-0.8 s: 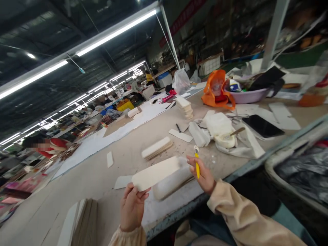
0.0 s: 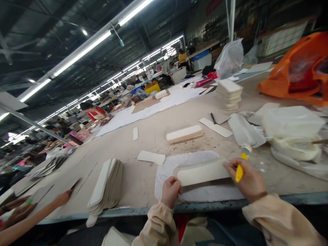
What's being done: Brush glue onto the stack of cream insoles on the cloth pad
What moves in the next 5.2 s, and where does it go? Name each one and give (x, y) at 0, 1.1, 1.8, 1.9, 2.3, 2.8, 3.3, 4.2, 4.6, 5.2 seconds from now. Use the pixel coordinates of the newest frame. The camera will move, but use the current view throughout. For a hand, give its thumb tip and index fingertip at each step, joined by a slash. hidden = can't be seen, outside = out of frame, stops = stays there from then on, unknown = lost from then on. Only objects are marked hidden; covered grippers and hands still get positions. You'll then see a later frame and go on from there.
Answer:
yellow-handled glue brush: (241, 166) (234, 157) (208, 173) (216, 167) (224, 167) (236, 165) (253, 163) (255, 164) (253, 162) (242, 160)
thin white insole sheet: (203, 173) (199, 170) (201, 170) (197, 170) (200, 173) (201, 170) (207, 168) (204, 172) (203, 173) (197, 167)
cream insole board: (197, 166) (197, 166) (202, 170) (198, 170) (199, 174) (200, 171) (205, 169) (205, 173) (204, 174) (197, 167)
left hand: (180, 182)/(179, 185) (180, 176)/(177, 182) (180, 174)/(176, 171) (180, 174)/(177, 171) (181, 178)/(178, 171) (174, 175)/(174, 172) (175, 178)/(174, 172) (187, 180)/(186, 177) (186, 183)/(186, 178) (178, 172)/(180, 173)
right hand: (225, 165)/(230, 164) (221, 161)/(223, 158) (200, 178)/(202, 174) (209, 173)/(210, 169) unknown

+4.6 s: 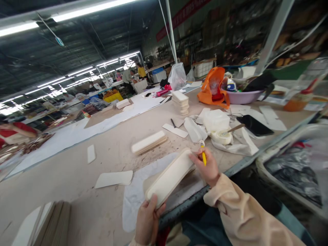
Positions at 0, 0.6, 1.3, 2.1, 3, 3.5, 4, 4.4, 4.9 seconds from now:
yellow-handled glue brush: (203, 155) (197, 155) (165, 126) (198, 166) (169, 171) (196, 154) (165, 183) (192, 164) (182, 189)
thin white insole sheet: (171, 178) (166, 174) (147, 140) stops
cream insole board: (171, 179) (166, 175) (147, 142) hidden hidden hidden hidden hidden hidden
left hand: (158, 194)/(157, 189) (148, 186)/(150, 186) (132, 145)/(132, 147) (160, 196)/(152, 174) (159, 195)/(148, 172) stops
right hand: (191, 155)/(199, 155) (186, 154)/(192, 156) (160, 130)/(161, 129) (194, 166)/(190, 161) (164, 167)/(168, 174) (190, 153)/(194, 157) (161, 179)/(165, 186) (186, 161)/(191, 167) (177, 184)/(179, 187)

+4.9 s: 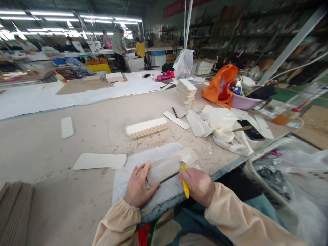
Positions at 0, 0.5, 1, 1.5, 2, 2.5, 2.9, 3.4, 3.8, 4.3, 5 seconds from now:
yellow-handled glue brush: (185, 180) (181, 166) (170, 171) (171, 167) (203, 154) (193, 169) (193, 170) (198, 168) (178, 181) (211, 161) (214, 159)
left hand: (156, 183)/(148, 160) (157, 185)/(148, 160) (158, 185)/(147, 159) (157, 184)/(147, 159) (156, 183)/(148, 160) (156, 183)/(148, 160) (156, 182)/(148, 160) (155, 182)/(148, 160) (157, 184)/(148, 161) (158, 188)/(149, 162) (125, 161)/(121, 163)
right hand: (180, 175)/(181, 177) (176, 162)/(177, 169) (165, 167)/(166, 173) (167, 164)/(167, 170) (197, 150)/(196, 150) (187, 166)/(185, 163) (189, 167)/(186, 165) (191, 165)/(189, 163) (172, 181)/(168, 180) (204, 155)/(202, 158) (210, 157)/(207, 154)

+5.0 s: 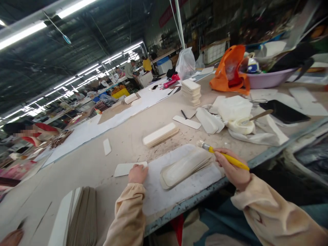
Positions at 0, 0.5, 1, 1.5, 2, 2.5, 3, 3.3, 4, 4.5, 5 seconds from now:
yellow-handled glue brush: (223, 156) (218, 153) (217, 151) (205, 142) (204, 147) (205, 148) (182, 173) (198, 158) (210, 150) (212, 146) (215, 144)
thin white insole sheet: (130, 168) (145, 160) (181, 169) (183, 164) (183, 165) (182, 166) (183, 167) (181, 167) (184, 166) stops
left hand: (147, 167)/(145, 169) (136, 169)/(134, 167) (160, 180)/(158, 179) (167, 179)/(166, 184) (166, 179)/(165, 180) (167, 179)/(163, 176) (168, 177)/(163, 175) (168, 177)/(163, 175) (169, 178)/(164, 177) (165, 174)/(164, 173) (166, 174)/(165, 174)
right hand: (216, 154)/(215, 151) (212, 156)/(208, 151) (205, 157)/(211, 150) (197, 147)/(200, 141) (198, 152)/(199, 146) (199, 153)/(199, 147) (179, 185)/(180, 178) (193, 168)/(194, 161) (202, 153)/(205, 150) (203, 150)/(208, 146) (206, 145)/(212, 144)

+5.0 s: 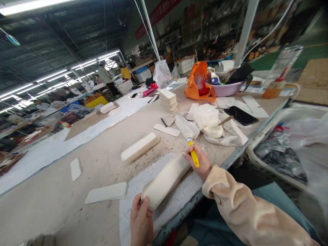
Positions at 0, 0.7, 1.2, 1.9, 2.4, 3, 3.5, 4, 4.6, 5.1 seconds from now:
yellow-handled glue brush: (193, 152) (197, 149) (192, 152) (193, 157) (196, 154) (196, 152) (196, 152) (160, 130) (160, 130) (173, 133)
thin white insole sheet: (166, 180) (174, 183) (184, 195) (184, 192) (187, 191) (186, 188) (173, 186) (138, 145) (142, 143) (146, 141)
cream insole board: (166, 181) (174, 184) (184, 195) (184, 192) (187, 191) (186, 188) (173, 186) (138, 146) (142, 145) hidden
left hand: (147, 196)/(146, 195) (158, 202)/(158, 195) (187, 200)/(190, 200) (188, 197)/(188, 197) (190, 205)/(192, 204) (187, 218)/(187, 213) (159, 207)/(160, 202) (121, 153)/(120, 151) (133, 151)/(126, 145) (142, 155)/(138, 146)
right hand: (185, 155)/(190, 152) (186, 151)/(194, 148) (181, 162)/(189, 154) (181, 163)/(190, 157) (185, 156)/(193, 153) (186, 153)/(194, 152) (185, 154)/(192, 152) (152, 133)/(158, 131) (156, 132)/(158, 129) unknown

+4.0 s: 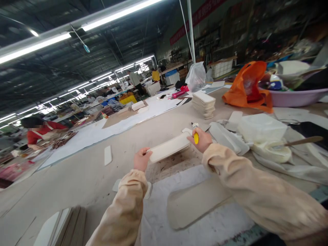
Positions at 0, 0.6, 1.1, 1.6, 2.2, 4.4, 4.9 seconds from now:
yellow-handled glue brush: (196, 135) (193, 135) (213, 143) (249, 157) outside hidden (198, 205)
thin white insole sheet: (169, 147) (171, 146) (176, 144) (168, 147) stops
left hand: (151, 152)/(150, 149) (160, 152)/(155, 144) (170, 159)/(165, 147) (165, 176)/(161, 165) (181, 218)/(176, 194) (186, 225)/(171, 191) (186, 225)/(169, 191)

